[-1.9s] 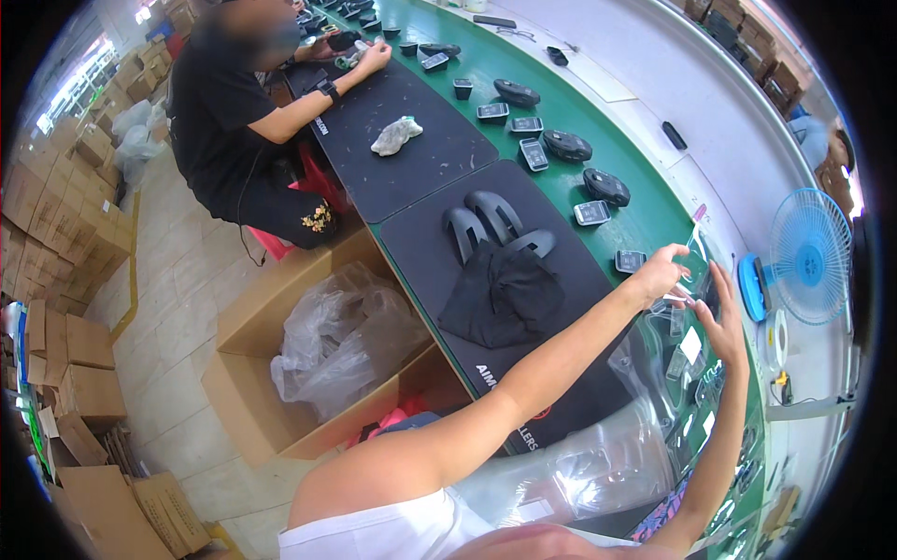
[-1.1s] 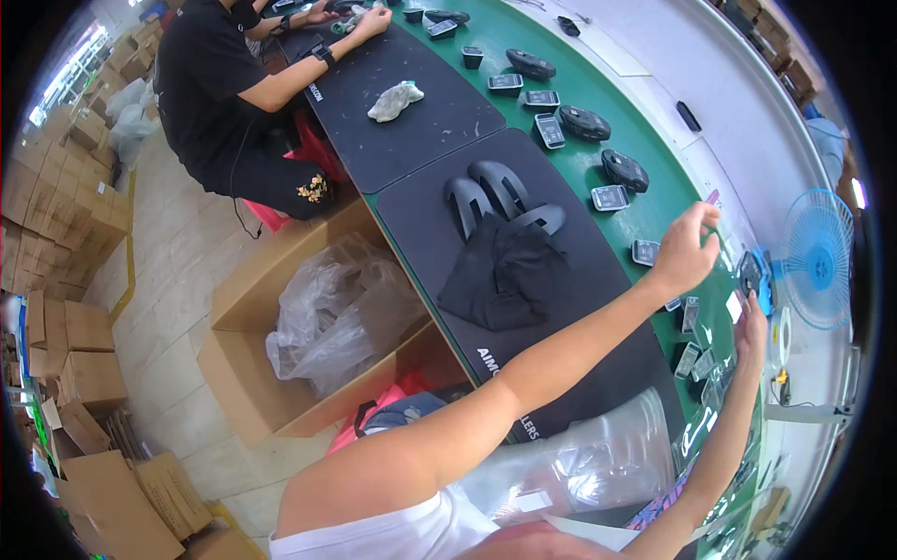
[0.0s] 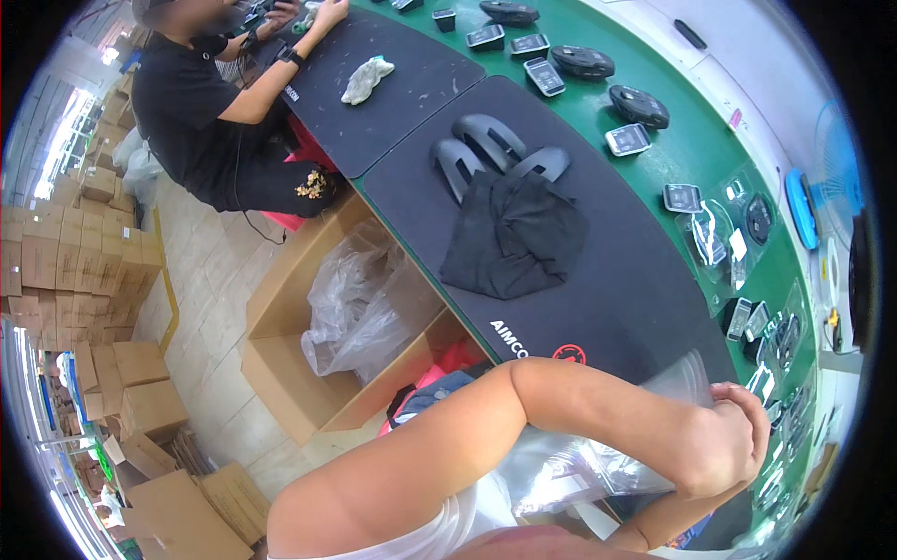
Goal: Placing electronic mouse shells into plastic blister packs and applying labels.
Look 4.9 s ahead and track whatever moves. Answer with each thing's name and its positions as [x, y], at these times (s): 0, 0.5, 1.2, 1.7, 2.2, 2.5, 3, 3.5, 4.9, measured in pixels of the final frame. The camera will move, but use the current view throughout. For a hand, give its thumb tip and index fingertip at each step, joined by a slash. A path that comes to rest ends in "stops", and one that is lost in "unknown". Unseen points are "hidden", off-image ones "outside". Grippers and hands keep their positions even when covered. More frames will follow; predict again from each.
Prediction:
clear plastic blister pack: hidden hidden [671, 467] [683, 432] [678, 455] [682, 465] [669, 466] [665, 518] [717, 213]
stack of clear blister packs: [596, 451] [590, 466] [592, 437] [581, 372] [573, 371] [573, 373] [562, 364] [549, 368] [589, 426]
left hand: [708, 469]/[702, 443] [673, 471]/[681, 458] [673, 438]/[694, 431] [767, 339]/[802, 321] [755, 364]/[782, 351] [748, 380]/[775, 367] [750, 375]/[777, 360] [712, 456]/[737, 452] [694, 117]/[690, 131]
right hand: [734, 420]/[742, 390] [745, 459]/[727, 365] [723, 391]/[697, 315] [703, 321]/[687, 268] [694, 320]/[677, 271] [694, 317]/[678, 272] [686, 303]/[671, 260] [683, 299]/[674, 267] [739, 356]/[692, 295]

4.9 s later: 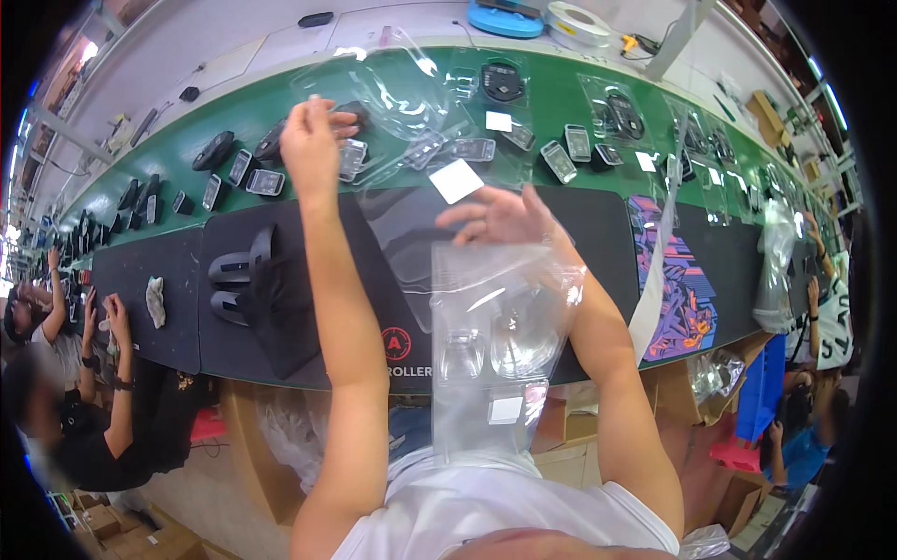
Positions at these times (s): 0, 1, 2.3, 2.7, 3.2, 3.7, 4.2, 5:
clear plastic blister pack: [409, 123] [447, 128] [447, 112] stops
black computer mouse: [352, 118] [352, 118] [364, 116] [386, 109] [411, 81] [431, 61] [408, 61] [445, 68]
stack of clear blister packs: [493, 350] [501, 345] [493, 341] [481, 343] [433, 335] [442, 338] [422, 336] [454, 347]
left hand: [324, 95]/[340, 102] [423, 117]/[399, 113] [355, 126]/[359, 87] [366, 133]/[364, 95] [345, 59]/[342, 47] [419, 73]/[399, 55] [422, 73]/[401, 57] [454, 320]/[461, 267]
right hand: [531, 179]/[454, 190] [502, 164]/[483, 160] [461, 192]/[440, 187] [453, 192]/[430, 189] [421, 186]/[401, 181] [429, 189]/[412, 187] [408, 187]/[387, 184] [425, 196]/[405, 194]

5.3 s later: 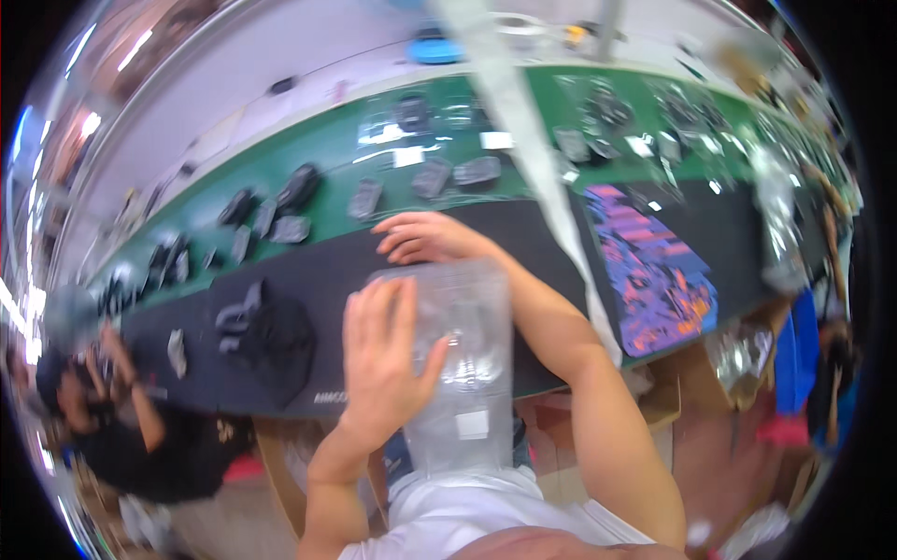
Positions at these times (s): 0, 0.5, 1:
left hand: [436, 343]/[411, 287] [418, 373]/[397, 358] [424, 356]/[402, 330]

